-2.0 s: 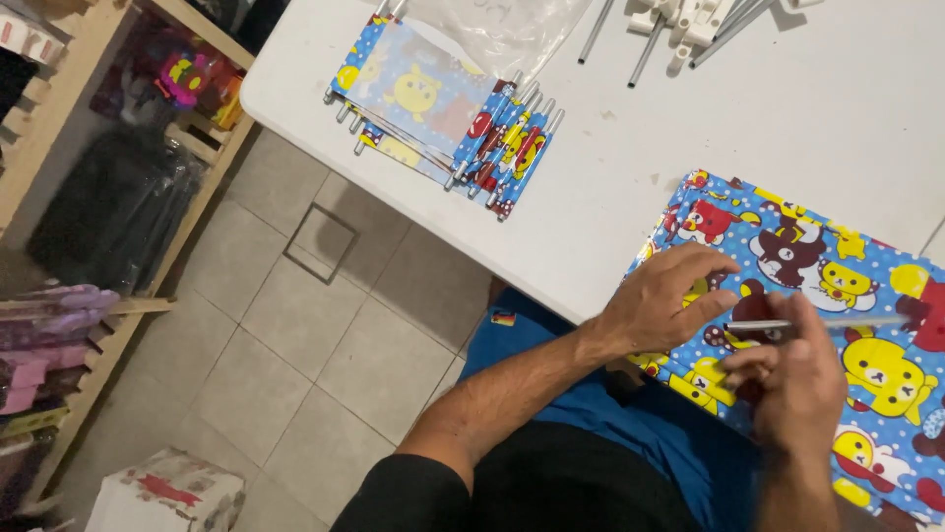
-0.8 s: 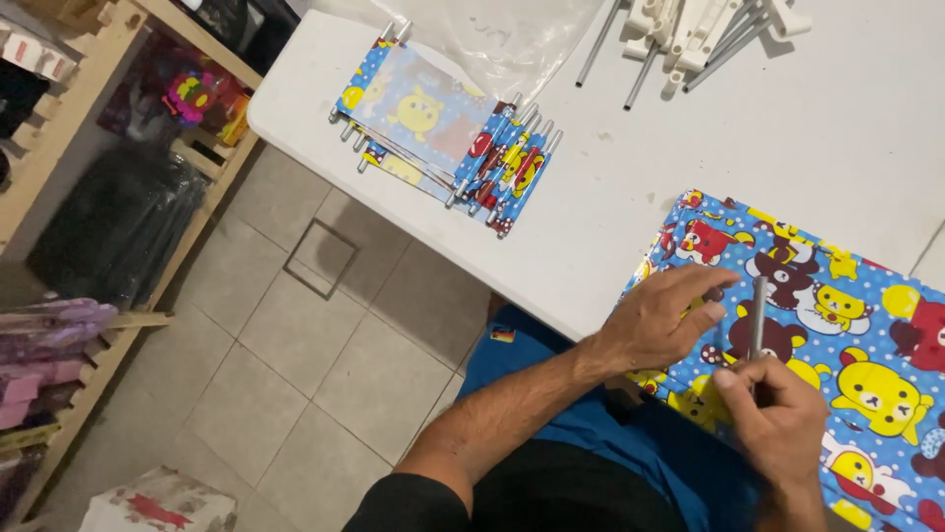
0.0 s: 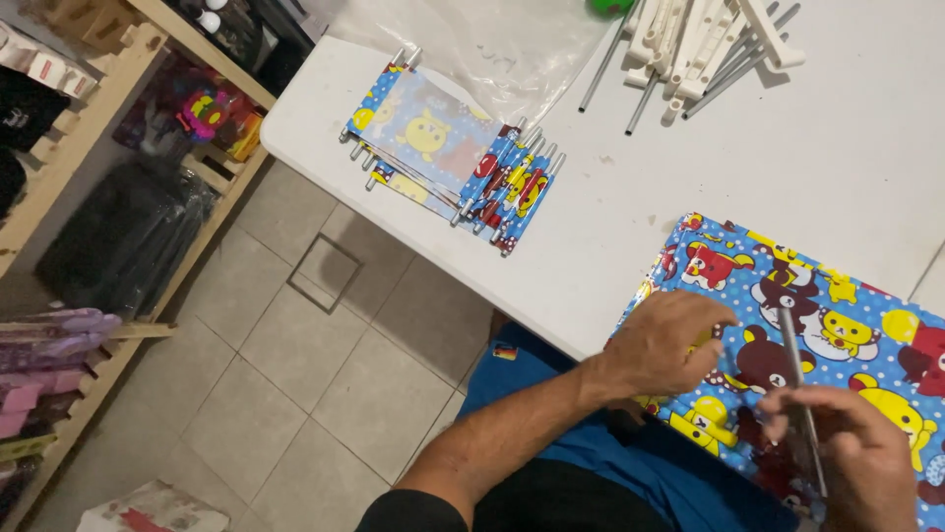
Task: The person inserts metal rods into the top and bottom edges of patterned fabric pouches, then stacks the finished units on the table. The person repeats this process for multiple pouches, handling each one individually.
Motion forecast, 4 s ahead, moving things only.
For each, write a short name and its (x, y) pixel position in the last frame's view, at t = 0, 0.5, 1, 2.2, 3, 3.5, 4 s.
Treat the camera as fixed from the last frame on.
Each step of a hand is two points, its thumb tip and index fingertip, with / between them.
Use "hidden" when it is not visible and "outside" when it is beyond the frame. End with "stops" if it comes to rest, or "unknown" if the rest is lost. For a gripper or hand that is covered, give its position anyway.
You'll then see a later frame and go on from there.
short metal rod: (802, 399) (809, 370) (798, 365) (848, 359) (845, 357) (849, 354) (859, 346)
left hand: (715, 340)/(730, 333) (737, 371)/(737, 341) (732, 368)/(733, 341) (732, 362)/(736, 334) (733, 370)/(733, 345) (735, 369)/(739, 342) (502, 516)/(562, 486)
right hand: (806, 416)/(783, 392) (841, 379)/(803, 355) (829, 375)/(804, 347) (910, 375)/(861, 340) (881, 384)/(872, 337) (915, 384)/(873, 332) (911, 369)/(878, 326)

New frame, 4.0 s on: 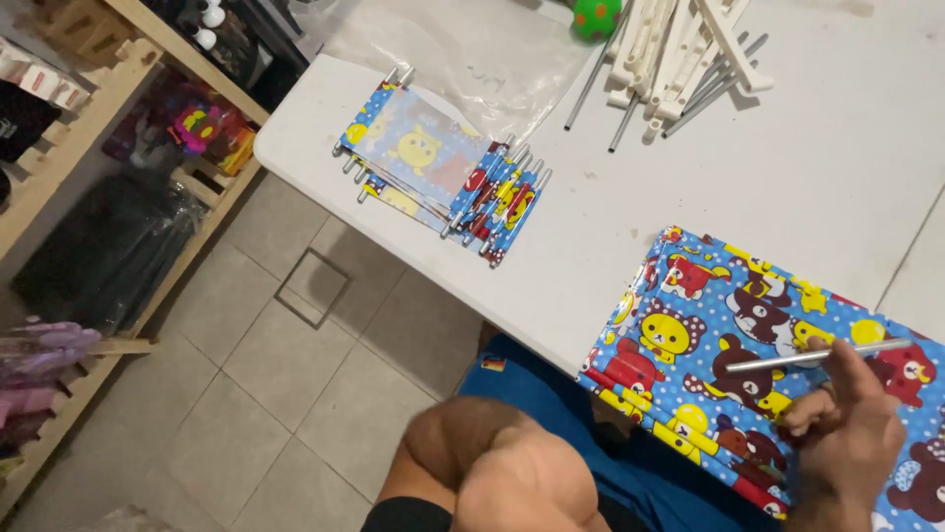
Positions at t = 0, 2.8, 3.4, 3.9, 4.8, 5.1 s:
short metal rod: (817, 356) (805, 390) (905, 450) outside (765, 386) (776, 387)
small blue bear-print fabric pouch: (749, 307) (749, 307) (749, 307) (721, 345) (665, 406) (654, 415)
right hand: (862, 377)/(833, 338) (890, 409)/(866, 366) (918, 450)/(943, 447) outside (717, 397)/(741, 373) (770, 397)/(768, 372)

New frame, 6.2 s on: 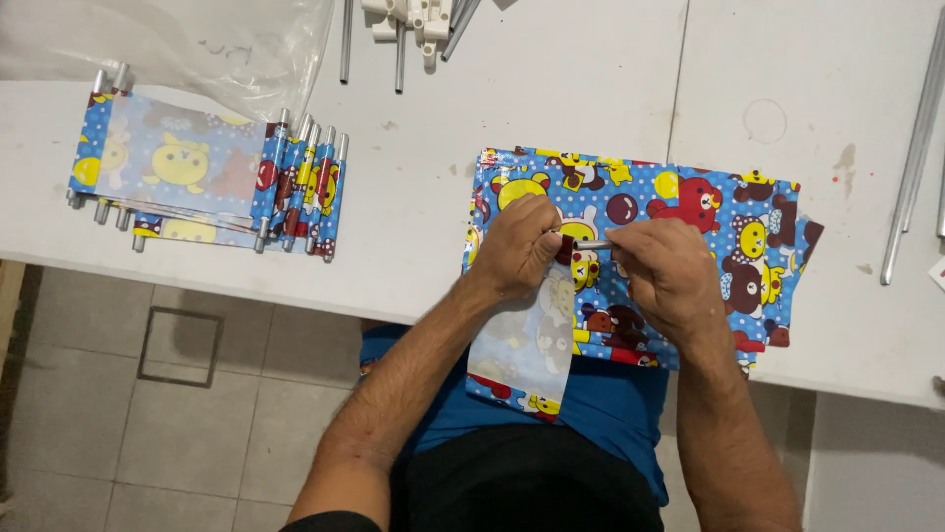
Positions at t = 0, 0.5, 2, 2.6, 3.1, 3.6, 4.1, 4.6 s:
short metal rod: (632, 245) (649, 243) (639, 254) (631, 256) (626, 255) (600, 248) (509, 177) (450, 220)
small blue bear-print fabric pouch: (523, 334) (524, 332) (555, 318) (552, 320) (548, 322) (558, 319) (574, 265) (547, 234)
left hand: (554, 237)/(554, 242) (569, 241)/(568, 244) (581, 267)/(638, 211) (584, 254)/(630, 204) (604, 251)/(653, 221) (600, 248)/(658, 216) (525, 170)/(513, 105) (398, 86)/(385, 89)
right hand: (614, 246)/(607, 239) (624, 242)/(610, 240) (643, 261)/(635, 253) (655, 267)/(640, 257) (640, 269)/(630, 257) (674, 242)/(667, 228) (625, 286)/(637, 219) (661, 238)/(688, 206)

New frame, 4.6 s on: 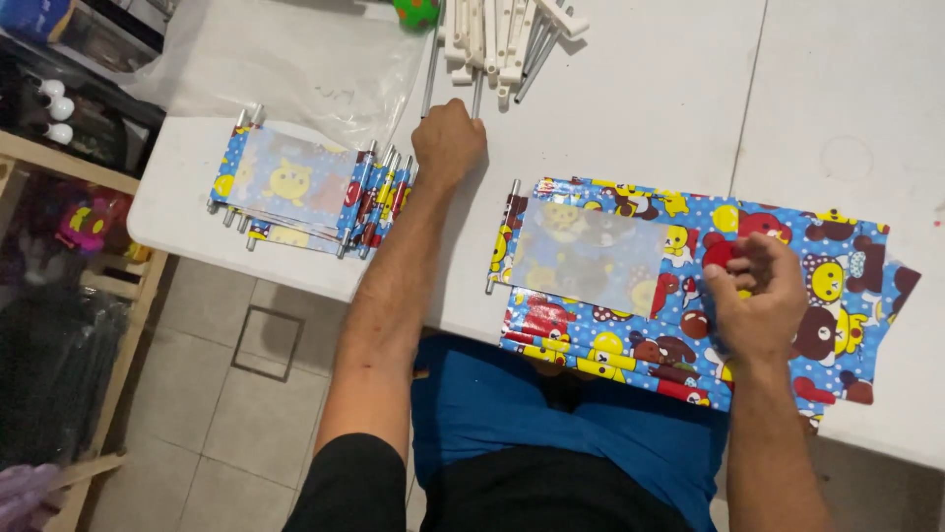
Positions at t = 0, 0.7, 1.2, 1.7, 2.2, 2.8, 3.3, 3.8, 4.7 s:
short metal rod: (502, 236) (502, 236) (502, 236) (502, 236) (502, 236) (502, 236) (489, 264) (487, 257) (483, 258)
small blue bear-print fabric pouch: (588, 259) (588, 259) (588, 259) (588, 259) (588, 259) (587, 258) (562, 255) stops
long metal rod: (478, 81) (475, 134) (468, 104) stops
short metal rod: (529, 66) (529, 66) (529, 66) (533, 54) (712, 234) (782, 302) (772, 271) (699, 258) (699, 244)
left hand: (471, 122)/(460, 124) (452, 223)/(448, 230) (530, 130)/(540, 97) (524, 114)/(530, 85) (642, 277)/(655, 242) (658, 285)/(698, 295) (647, 211)/(648, 218) (644, 208)/(634, 211) (646, 217)/(635, 223)
right hand: (715, 268)/(745, 238) (715, 264)/(727, 255) (714, 268)/(717, 264) (710, 270)/(711, 266) (702, 282)/(707, 268) (782, 282)/(749, 282) (757, 285)/(735, 266) (690, 264)/(686, 246) (714, 247)/(694, 241)

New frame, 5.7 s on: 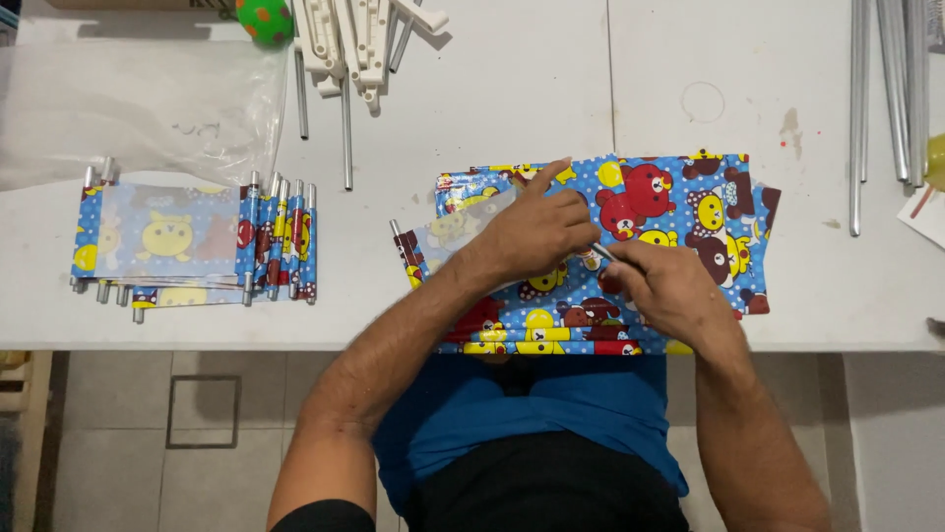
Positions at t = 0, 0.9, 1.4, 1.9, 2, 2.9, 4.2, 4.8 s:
short metal rod: (411, 266) (455, 272) (449, 289) (280, 314) (180, 292) (89, 223) stops
small blue bear-print fabric pouch: (490, 239) (530, 263) (528, 273) (388, 295) (297, 287) (172, 229) stops
short metal rod: (605, 254) (601, 231) (612, 236) (485, 258) (392, 253) (253, 234) stops
small blue bear-print fabric pouch: hidden hidden hidden hidden hidden (475, 270) (480, 240) (477, 235)
left hand: (586, 244)/(588, 236) (651, 283)/(653, 278) (448, 289)/(419, 268) (265, 321)/(269, 305) (164, 322)/(157, 284) (457, 267)/(443, 234) (456, 220)/(454, 192) (462, 82)/(407, 41)
right hand: (611, 264)/(601, 250) (708, 258)/(632, 221) (597, 266)/(608, 217) (464, 302)/(453, 279) (372, 310)/(358, 276) (521, 304)/(510, 290) (602, 253)/(624, 215) (588, 259)/(606, 224)

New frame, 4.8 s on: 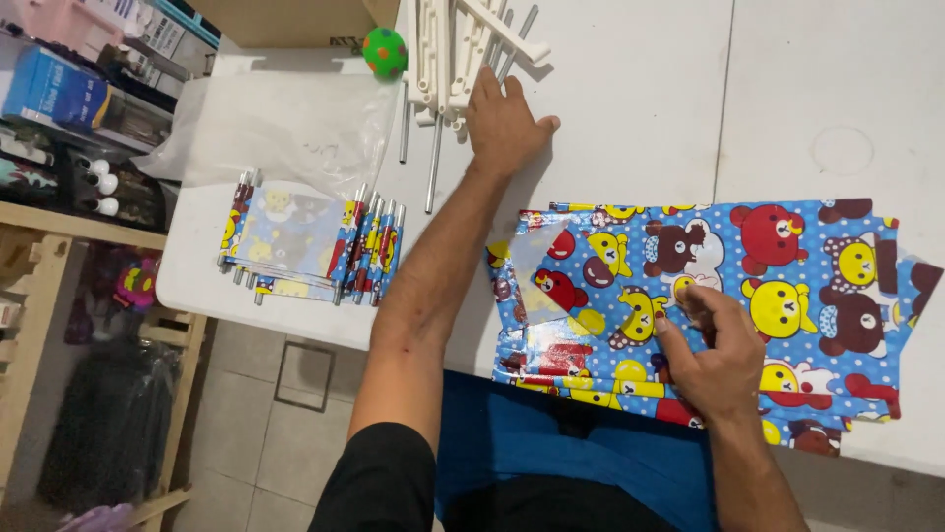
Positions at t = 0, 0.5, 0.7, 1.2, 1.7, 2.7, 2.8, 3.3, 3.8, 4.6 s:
small blue bear-print fabric pouch: (549, 273) (549, 273) (549, 273) (549, 273) (552, 282) (539, 302) (551, 313) (550, 331) stops
pair of short metal rods: (512, 44) (520, 89) (525, 122) (641, 360) (654, 337) (646, 309) (653, 304) (680, 303) (670, 305) (670, 300)
left hand: (557, 118)/(508, 77) (511, 135)/(507, 130) (522, 153)/(510, 158) (588, 398)/(588, 403) (562, 280)/(559, 267) (641, 303)/(660, 283) (635, 303)/(639, 292) (600, 273)/(601, 271) (593, 275)/(599, 274) (588, 281)/(595, 275)
right hand: (662, 322)/(689, 286) (667, 322)/(685, 297) (667, 324)/(682, 303) (601, 356)/(595, 336) (636, 345)/(640, 316) (631, 302)/(651, 320) (629, 310)/(662, 318) (684, 308)/(690, 293) (676, 316)/(684, 298) (699, 306)/(693, 297)

